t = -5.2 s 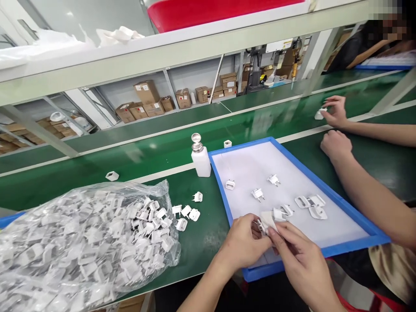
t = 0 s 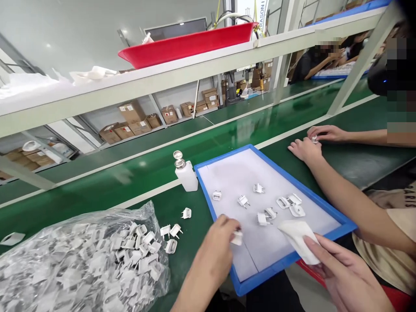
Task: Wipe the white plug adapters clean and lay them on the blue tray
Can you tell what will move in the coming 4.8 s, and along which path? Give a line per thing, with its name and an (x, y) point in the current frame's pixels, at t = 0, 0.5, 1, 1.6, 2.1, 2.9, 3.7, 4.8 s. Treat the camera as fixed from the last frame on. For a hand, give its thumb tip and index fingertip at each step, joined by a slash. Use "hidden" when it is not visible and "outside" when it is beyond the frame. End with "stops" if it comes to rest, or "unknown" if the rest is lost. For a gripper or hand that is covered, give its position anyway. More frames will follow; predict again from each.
white wiping cloth: (300, 238) (295, 235) (244, 245) (230, 252) (231, 258) (233, 270) (233, 267) (240, 249)
white plug adapter: (237, 237) (246, 234) (236, 240) hidden hidden (215, 258) (216, 255) (221, 251)
left hand: (220, 241)/(241, 236) (250, 240)/(244, 222) (231, 249)/(239, 230) (214, 254)/(221, 240) (220, 259)/(225, 246) (217, 260)/(219, 248) (221, 261)/(224, 256) (221, 255)/(224, 242)
right hand: (306, 241)/(297, 234) (296, 240)/(288, 233) (261, 258)/(241, 245) (240, 272)/(228, 266) unknown

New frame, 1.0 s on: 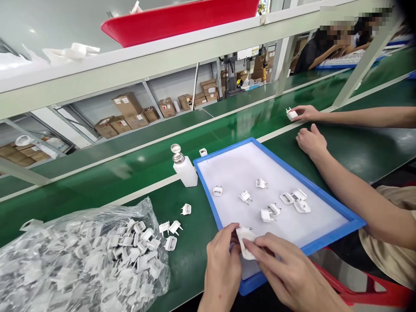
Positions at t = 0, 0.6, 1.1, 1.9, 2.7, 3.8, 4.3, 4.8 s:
white wiping cloth: (247, 242) (232, 250) (234, 257) (237, 271) (237, 267) (244, 248) (250, 228) (256, 211)
white plug adapter: (238, 236) hidden hidden (218, 257) (218, 255) (224, 250) (270, 178) hidden
white plug adapter: (186, 209) (186, 209) (186, 209) (186, 209) (186, 209) (186, 209) (186, 209) (191, 220)
left hand: (233, 245)/(241, 225) (216, 253)/(223, 239) (222, 258)/(228, 244) (219, 259)/(222, 248) (225, 262)/(227, 256) (224, 255)/(226, 240) (268, 185)/(264, 176) (188, 216)/(192, 204)
right hand: (266, 256)/(244, 242) (243, 271)/(231, 265) unknown

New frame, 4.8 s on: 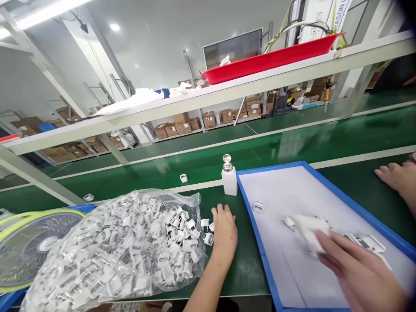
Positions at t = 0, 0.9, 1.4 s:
white wiping cloth: (311, 232) (226, 166) (230, 165)
white plug adapter: (230, 224) (235, 252) (238, 249)
left hand: (229, 217)/(233, 208) (236, 258)/(234, 241) (234, 257)/(239, 237)
right hand: (300, 218)/(301, 231) (229, 175)/(227, 169) (231, 174)/(231, 168)

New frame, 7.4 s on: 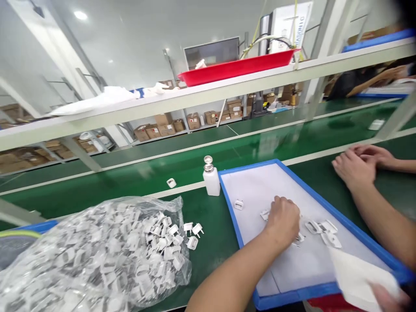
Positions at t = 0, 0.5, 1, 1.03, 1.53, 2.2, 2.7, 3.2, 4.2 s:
white wiping cloth: hidden hidden (277, 248) (277, 249) (266, 251) (258, 244) (247, 245) (256, 226) (286, 246)
white plug adapter: (192, 243) (204, 252) (216, 263) (215, 262) (228, 257) (251, 251) (238, 234) (251, 239) (265, 231)
left hand: (302, 215)/(299, 204) (198, 246)/(200, 231) (218, 271)/(218, 259) (218, 270)/(214, 255) (220, 268)/(228, 250) (240, 250)/(252, 237) (226, 237)/(237, 225) (235, 240)/(254, 229) (258, 236)/(258, 223)

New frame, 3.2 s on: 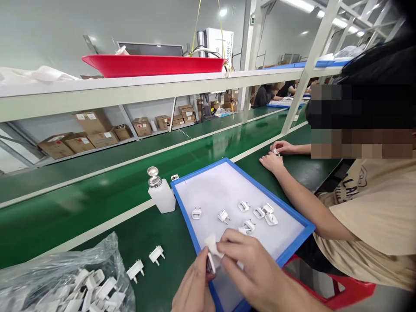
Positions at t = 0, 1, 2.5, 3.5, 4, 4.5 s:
white wiping cloth: (213, 246) (244, 254) (237, 261) (252, 265) (239, 269) (248, 253)
white plug adapter: (211, 263) (225, 242) (230, 251) (237, 261) (228, 264) (219, 268)
left hand: (192, 274)/(212, 250) (218, 253)/(217, 236) (247, 253)/(247, 250) (251, 263)/(253, 260) unknown
right hand: (223, 255)/(219, 273) (247, 252)/(241, 249) (254, 275)/(239, 255) (257, 273)/(244, 263) (246, 283)/(230, 266) (256, 273)/(250, 264)

